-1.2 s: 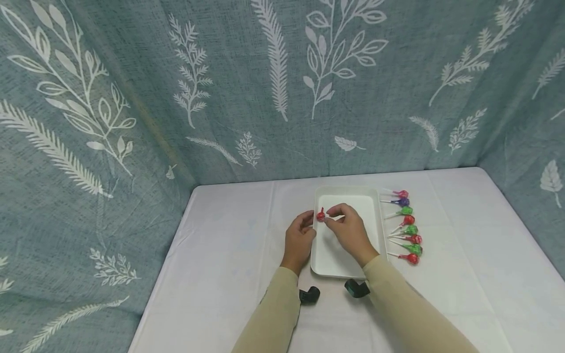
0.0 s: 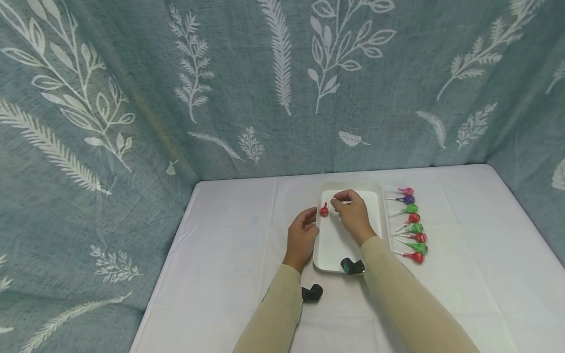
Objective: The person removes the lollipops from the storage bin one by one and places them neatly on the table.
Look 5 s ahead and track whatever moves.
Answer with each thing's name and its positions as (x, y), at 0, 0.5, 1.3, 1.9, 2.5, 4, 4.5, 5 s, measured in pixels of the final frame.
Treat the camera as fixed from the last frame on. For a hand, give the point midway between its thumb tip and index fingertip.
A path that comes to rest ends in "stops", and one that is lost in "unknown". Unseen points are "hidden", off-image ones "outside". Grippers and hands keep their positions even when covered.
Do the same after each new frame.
red lollipop with white stick: (324, 210) (325, 209) (327, 215) (325, 218) (328, 211) (348, 226) (358, 229) (370, 233)
right hand: (321, 198) (313, 207) (314, 214) (311, 217) (313, 212) (336, 222) (345, 226) (356, 229)

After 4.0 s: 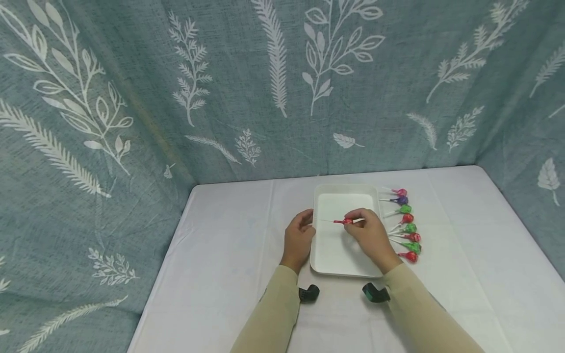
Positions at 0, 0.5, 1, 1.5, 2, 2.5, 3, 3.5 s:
red lollipop with white stick: (345, 222) (354, 225) (366, 227) (375, 233) (384, 240) (395, 250) (416, 253) hidden
right hand: (333, 219) (342, 222) (353, 225) (361, 230) (370, 238) (381, 246) (400, 249) unknown

